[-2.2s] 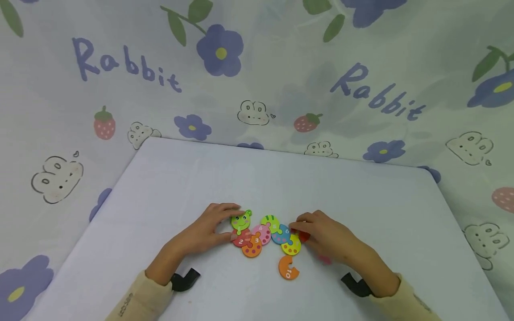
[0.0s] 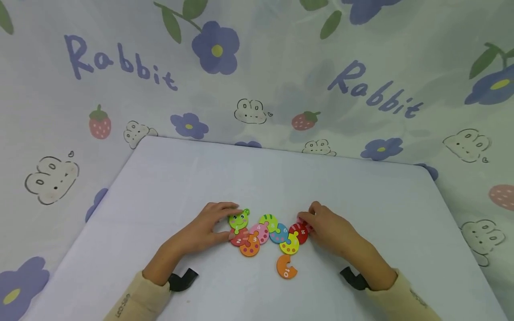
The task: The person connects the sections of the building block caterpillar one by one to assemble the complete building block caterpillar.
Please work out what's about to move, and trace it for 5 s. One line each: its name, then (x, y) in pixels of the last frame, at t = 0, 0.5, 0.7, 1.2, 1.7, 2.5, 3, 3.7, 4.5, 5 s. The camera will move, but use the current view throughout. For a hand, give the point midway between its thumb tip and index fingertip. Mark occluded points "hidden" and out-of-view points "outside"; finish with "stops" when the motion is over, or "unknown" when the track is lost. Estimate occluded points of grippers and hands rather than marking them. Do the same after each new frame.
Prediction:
pink caterpillar puzzle piece: (305, 222) (308, 223) (308, 223) (308, 223) (308, 223) (308, 223) (308, 223) (308, 223) (313, 222) (318, 216)
orange number 10 tail piece: (286, 267) (286, 267) (286, 267) (286, 267) (299, 265) (319, 260) (325, 254) (319, 235) (322, 235) (326, 229)
colorful block caterpillar assembly: (267, 233) (267, 233) (267, 233) (267, 233) (267, 233) (267, 233) (267, 233) (267, 233) (272, 230) (278, 220)
right hand: (301, 229) (305, 230) (306, 232) (285, 268) (284, 289) (317, 270) (318, 260) (313, 242) (319, 242) (323, 235)

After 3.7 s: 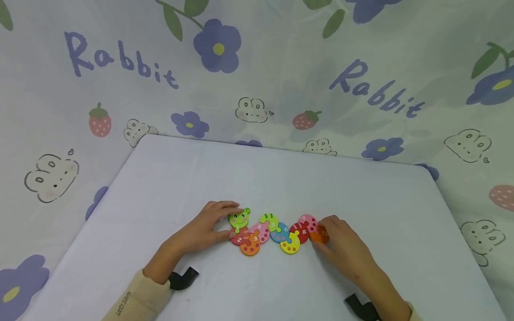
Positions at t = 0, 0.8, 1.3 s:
pink caterpillar puzzle piece: (308, 222) (313, 222) (318, 216)
colorful block caterpillar assembly: (268, 231) (273, 230) (279, 219)
right hand: (314, 241) (320, 241) (324, 234)

